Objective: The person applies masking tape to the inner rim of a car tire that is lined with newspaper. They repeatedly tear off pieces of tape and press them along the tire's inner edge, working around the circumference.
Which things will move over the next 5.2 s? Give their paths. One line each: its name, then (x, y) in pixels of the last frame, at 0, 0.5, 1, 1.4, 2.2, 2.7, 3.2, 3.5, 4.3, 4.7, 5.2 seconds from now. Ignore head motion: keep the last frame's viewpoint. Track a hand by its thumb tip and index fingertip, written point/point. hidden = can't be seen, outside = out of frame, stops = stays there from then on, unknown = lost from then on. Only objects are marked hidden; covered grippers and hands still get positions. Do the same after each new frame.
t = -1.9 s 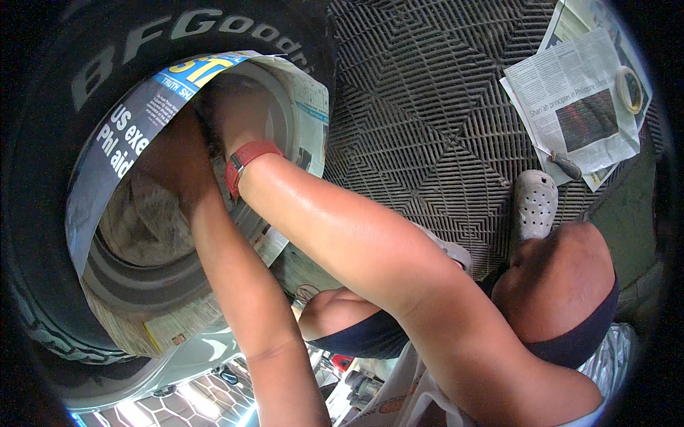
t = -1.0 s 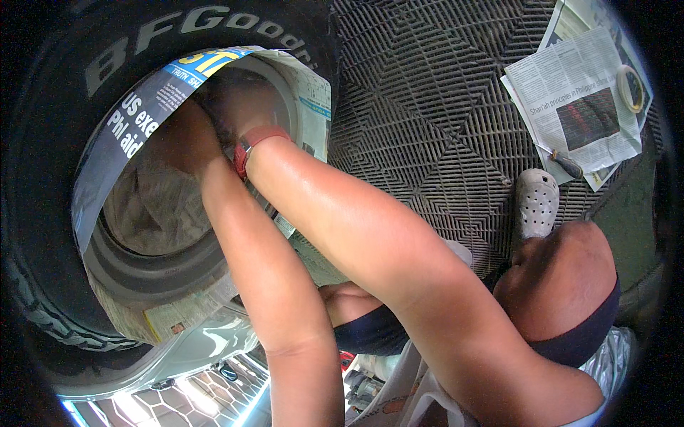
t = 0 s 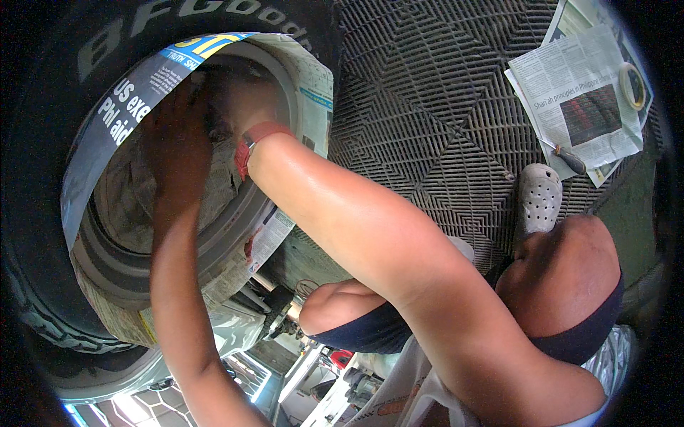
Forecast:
cream masking tape roll: hidden hidden hidden hidden (264, 235) (291, 232) (294, 201) (299, 121) hidden hidden hidden
strip of masking tape: hidden hidden hidden hidden hidden (262, 232) (251, 214) (259, 175) hidden hidden hidden
left hand: (189, 110)/(198, 82) (207, 110)/(211, 79) (220, 115)/(224, 81) (237, 114)/(233, 86) (253, 218)/(260, 215) (234, 224)/(234, 229) (237, 216)/(231, 214) (264, 173)/(251, 166) (275, 141)/(260, 136) (287, 132)/(265, 123) (293, 133)/(273, 124)
right hand: (221, 83)/(224, 75) (246, 115)/(246, 119) (287, 103)/(281, 112) (292, 111)/(286, 123) (264, 246)/(256, 201) (284, 234)/(285, 225) (271, 231)/(262, 217) (272, 176)/(278, 151) (275, 111)/(272, 105) (278, 108)/(275, 100) (272, 108)/(268, 100)

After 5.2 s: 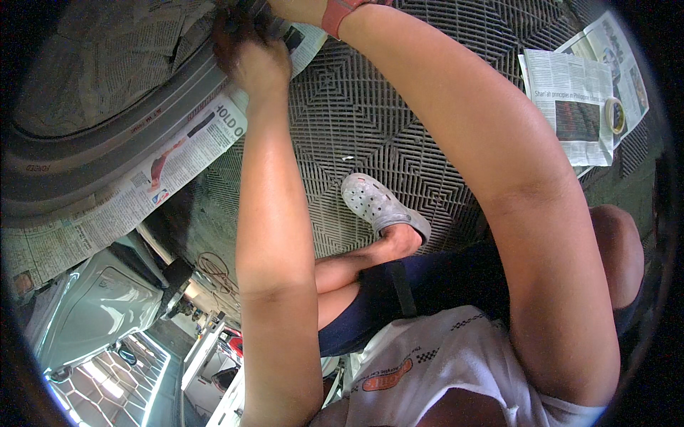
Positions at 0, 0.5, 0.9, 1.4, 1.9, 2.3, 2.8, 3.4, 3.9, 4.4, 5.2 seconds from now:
left hand: (269, 35)/(249, 17) (270, 40)/(253, 21) (268, 32)/(249, 13) (267, 34)/(249, 10) (263, 34)/(241, 24) (228, 1)/outside (215, 4)/outside outside outside (201, 34)/(221, 9) (168, 54)/(175, 27)

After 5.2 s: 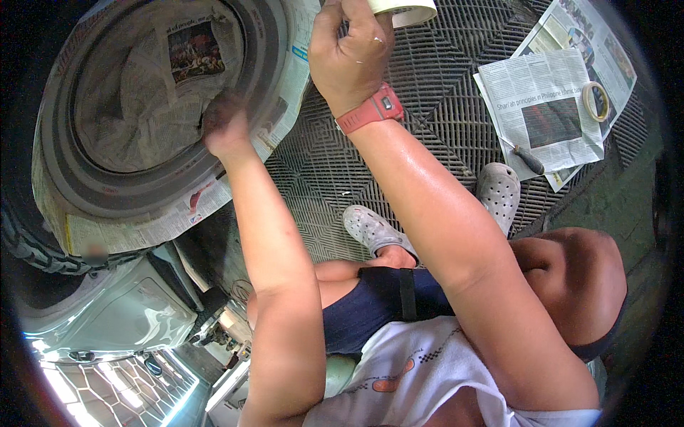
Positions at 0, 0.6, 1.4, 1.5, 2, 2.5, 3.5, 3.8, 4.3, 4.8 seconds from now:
cream masking tape roll: (402, 10) (312, 95) (243, 167) (242, 176) (263, 123) (293, 72) (272, 56) (276, 60) (280, 77) (263, 90)
strip of masking tape: hidden hidden hidden hidden (216, 137) (237, 113) hidden hidden hidden hidden
left hand: (202, 113)/(204, 93) (209, 113)/(217, 93) (235, 158)/(236, 158) (227, 157)/(227, 161) (209, 142)/(204, 143) (233, 129)/(221, 116) (247, 127)/(233, 106) (245, 137)/(230, 114) (243, 139)/(226, 119) (240, 141)/(226, 127)
right hand: (332, 1)/outside (282, 123)/(277, 99) (237, 171)/(244, 140) (233, 167)/(239, 149) (237, 143)/(236, 126) (251, 107)/(256, 93) (243, 83)/(247, 71) (242, 86)/(243, 80) (256, 105)/(248, 91) (247, 122)/(235, 102)

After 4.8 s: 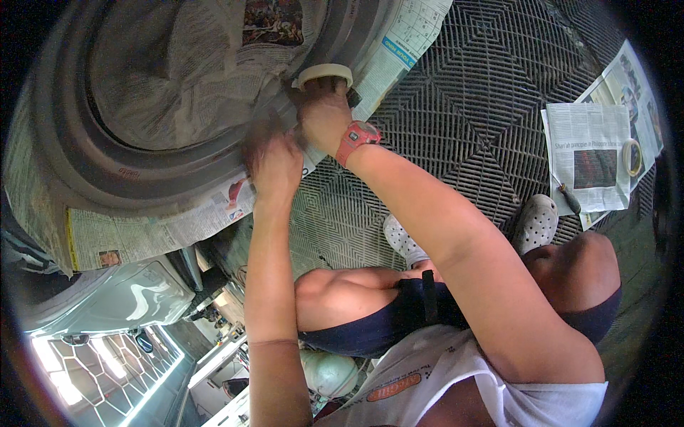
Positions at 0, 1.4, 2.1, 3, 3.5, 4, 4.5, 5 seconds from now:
cream masking tape roll: (324, 78) (336, 73) (359, 30) (354, 3) outside (308, 128) (308, 139) (337, 62)
strip of masking tape: hidden hidden hidden hidden hidden hidden (282, 129) (279, 54)
left hand: (289, 132)/(272, 113) (279, 144)/(269, 129) (284, 143)/(273, 125) (286, 143)/(275, 122) (287, 140)/(274, 120) (292, 112)/(294, 113) (257, 118)/(253, 122) (282, 66)/(258, 42)
right hand: (299, 111)/(288, 85) (299, 111)/(302, 99) (303, 36)/(307, 14) (279, 8)/outside outside (300, 142)/(309, 85) (296, 141)/(303, 140) (304, 63)/(310, 59)

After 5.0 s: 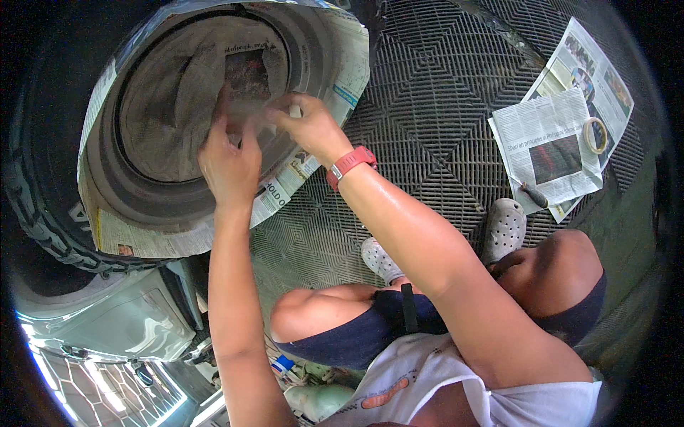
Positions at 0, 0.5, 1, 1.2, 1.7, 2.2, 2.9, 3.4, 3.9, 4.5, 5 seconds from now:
cream masking tape roll: (295, 111) hidden hidden hidden hidden hidden (308, 66) (303, 92) (270, 181) (285, 143) (295, 113)
strip of masking tape: (250, 109) (278, 58) hidden hidden hidden hidden hidden hidden hidden hidden hidden
strip of masking tape: hidden hidden hidden hidden hidden hidden hidden hidden hidden (256, 163) (243, 143)
left hand: (251, 119)/(234, 102) (262, 60)/(266, 48) (251, 60)/(263, 41) (250, 63)/(263, 45) (248, 56)/(256, 36) (247, 132)/(242, 114) (258, 169)/(250, 158) (256, 173)/(250, 170) (263, 170)/(264, 171) (242, 164)/(240, 162) (232, 155)/(229, 151)
right hand: (269, 114)/(277, 110) (288, 65)/(286, 63) (282, 56)/(282, 54) (273, 59)/(279, 55) (265, 55)/(271, 52) (268, 57)/(270, 59) (265, 62)/(270, 57) (286, 90)/(286, 87) (263, 182)/(267, 159) (264, 158)/(276, 132) (261, 137)/(262, 128)

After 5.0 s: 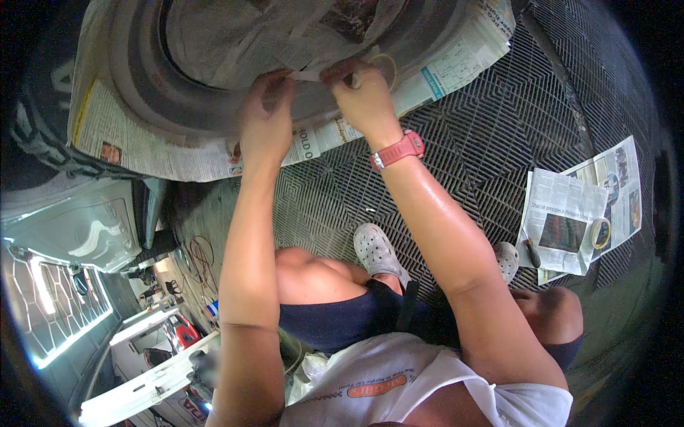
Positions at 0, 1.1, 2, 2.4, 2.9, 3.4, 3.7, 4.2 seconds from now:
cream masking tape roll: (376, 73) (355, 66) (308, 122) (310, 111) (299, 110) (366, 58) (401, 16) outside
strip of masking tape: hidden hidden hidden hidden hidden (268, 70) (292, 30) outside
left hand: (291, 82)/(285, 75) (266, 42)/(246, 51) (300, 104)/(298, 97) (293, 97)/(297, 99) (274, 87)/(268, 83) (262, 62)/(255, 59) (266, 52)/(250, 44) outside
right hand: (329, 78)/(330, 68) (296, 44)/(309, 43) (313, 135)/(309, 83) (315, 134)/(308, 79) (301, 110)/(303, 88) (310, 59)/(344, 21) (334, 26)/(345, 20) (288, 1)/outside

